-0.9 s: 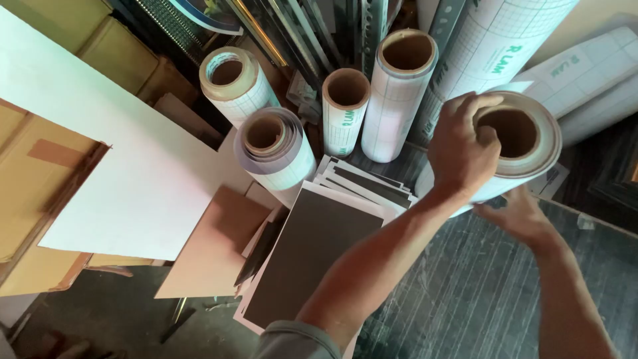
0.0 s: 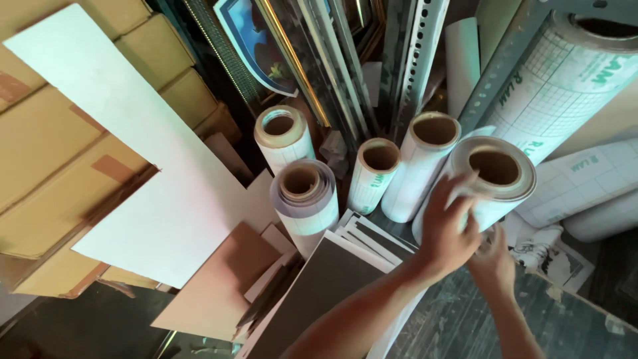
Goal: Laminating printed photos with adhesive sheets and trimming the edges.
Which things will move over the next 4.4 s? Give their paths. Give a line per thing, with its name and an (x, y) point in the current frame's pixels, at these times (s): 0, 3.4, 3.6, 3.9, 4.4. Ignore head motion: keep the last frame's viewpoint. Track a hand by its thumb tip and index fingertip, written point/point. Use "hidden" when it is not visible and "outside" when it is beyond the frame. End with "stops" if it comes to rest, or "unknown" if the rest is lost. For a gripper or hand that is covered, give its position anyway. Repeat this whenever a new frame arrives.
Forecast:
thick lamination film roll: (480, 187) outside stops
right hand: (459, 240)/(491, 217) outside outside outside outside

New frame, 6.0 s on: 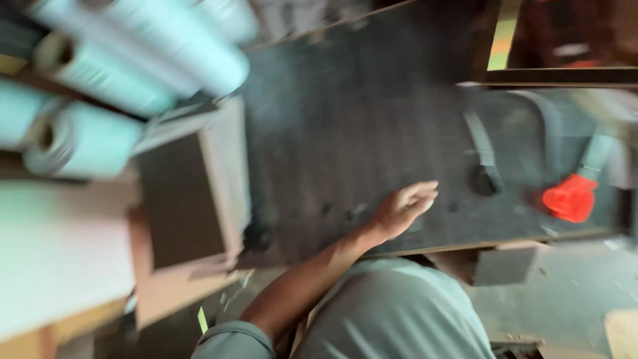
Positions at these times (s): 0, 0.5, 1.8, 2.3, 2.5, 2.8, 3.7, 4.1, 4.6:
striped cloth rag: (548, 233) (331, 233) hidden hidden hidden hidden (243, 197) (255, 201) (340, 235)
photo mounted on dark-backed board: (181, 199) (181, 199) (181, 199) (181, 199) (181, 199) (181, 199) (200, 191) (190, 190) (343, 112)
grid-backed lamination sheet: hidden hidden hidden hidden hidden hidden (220, 254) (206, 254) (295, 114)
left hand: (425, 199)/(427, 181) (246, 249)/(236, 224) (152, 287)/(151, 279) (166, 242)/(158, 236) (170, 224)/(162, 219) (169, 218)/(162, 215) (173, 214)/(175, 215) (151, 214)/(153, 208) (284, 163)/(286, 150)
right hand: (531, 182)/(525, 166) (357, 204)/(346, 200) unknown

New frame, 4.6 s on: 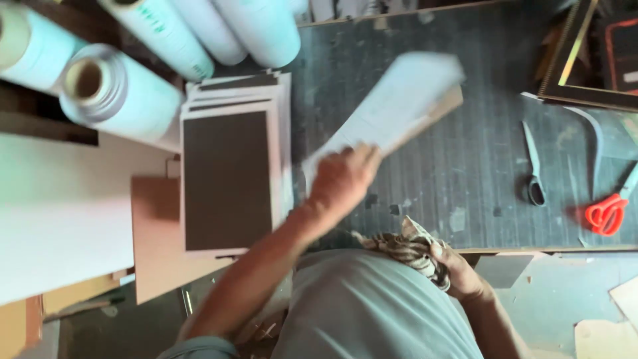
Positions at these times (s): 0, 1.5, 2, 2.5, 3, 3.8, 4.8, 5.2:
striped cloth rag: (411, 251) (466, 92) (487, 172) (342, 273) (361, 177) (473, 112) (480, 116) (480, 116)
black-handled scissor blade: (533, 170) (533, 170) (533, 170) (533, 170) (533, 170) (533, 170) (506, 170) (446, 184)
photo mounted on dark-backed board: (429, 118) hidden (420, 171) stops
grid-backed lamination sheet: (389, 112) (394, 169) (375, 157) (106, 224) (196, 200) (358, 190) (364, 170) (361, 179)
left hand: (363, 164)/(369, 150) (347, 197)/(329, 204) (315, 182)/(308, 183) (93, 310)/(86, 314) (141, 296)/(133, 295) (300, 216)/(296, 214) (307, 205)/(299, 207) (303, 203)/(296, 205)
right hand: (434, 246)/(402, 243) (456, 108)/(465, 97) (494, 167)/(493, 169) (362, 253)/(358, 251) (377, 191)/(375, 166) (463, 131)/(473, 100) (502, 170)/(498, 162) (457, 200)/(449, 183)

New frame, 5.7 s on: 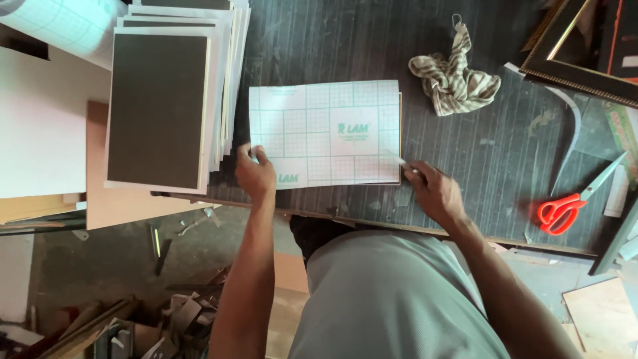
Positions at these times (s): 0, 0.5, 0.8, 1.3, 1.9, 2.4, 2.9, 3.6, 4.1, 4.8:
black-handled scissor blade: (407, 167) (451, 188) (451, 195) (451, 194) (443, 191) (443, 186) (441, 184) (452, 198) (449, 198) (447, 194)
left hand: (259, 147)/(252, 145) (303, 141)/(288, 122) (391, 171)/(376, 120) (392, 174)/(375, 115) (394, 181)/(374, 114) (394, 181)/(374, 113) (396, 182)/(374, 113) (391, 179)/(382, 147) (393, 179)/(389, 175) (394, 182)/(392, 179)
right hand: (410, 174)/(412, 165) (422, 190)/(414, 176) (421, 193)/(414, 182) (422, 193)/(411, 181) (420, 194)/(409, 182) (420, 191)/(410, 180) (421, 191)/(408, 180) (425, 181)/(420, 172) (418, 186)/(413, 178) (415, 181)/(403, 167)

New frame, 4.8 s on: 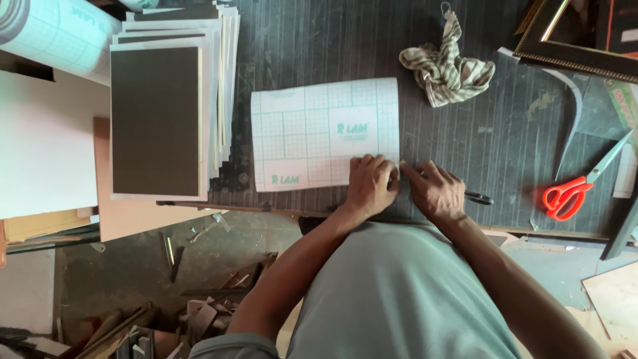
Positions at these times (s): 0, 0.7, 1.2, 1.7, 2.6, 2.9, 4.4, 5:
black-handled scissor blade: (447, 187) (450, 142) (454, 128) (477, 166) stops
grid-backed lamination sheet: (325, 134) (330, 133) (329, 121) (329, 121) (309, 143) (304, 141) (317, 143) (359, 149)
left hand: (394, 179)/(392, 175) (390, 187)/(389, 184) (382, 156)/(386, 104) (401, 114)/(378, 110) (387, 103)/(380, 104) (383, 105)/(376, 107) (379, 121)/(385, 96) (398, 154)/(411, 107)
right hand: (415, 176)/(402, 163) (410, 115)/(404, 108) (408, 96)/(407, 95) (399, 157)/(405, 161) (380, 174)/(392, 157) (381, 181)/(388, 158) (382, 213)/(388, 185) (436, 248)/(437, 264)

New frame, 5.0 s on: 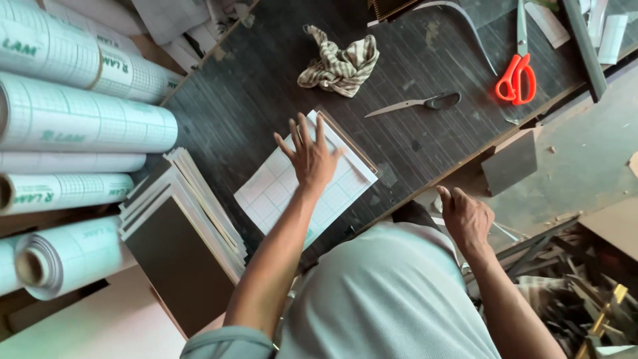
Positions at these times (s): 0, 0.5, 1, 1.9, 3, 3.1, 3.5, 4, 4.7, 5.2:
grid-backed lamination sheet: (305, 179) (305, 172) (296, 172) (200, 252) (291, 187) (291, 188) (290, 187) (289, 187) (285, 185) (284, 183)
left hand: (346, 153)/(321, 118) (379, 186)/(370, 158) (361, 169)/(359, 168) (213, 181)/(211, 180) (310, 120)/(308, 120) (310, 120)/(307, 121) (312, 119)/(308, 121) (310, 119)/(306, 123) (307, 120)/(304, 122) (364, 192)/(367, 167)
right hand: (440, 194)/(454, 204) (447, 181)/(457, 175) (441, 162)/(450, 156) (329, 214)/(338, 205) (372, 176)/(379, 184) (372, 176)/(379, 184) (373, 177)/(380, 184) (372, 177)/(382, 189) (387, 200)/(374, 170) (389, 198)/(374, 171)

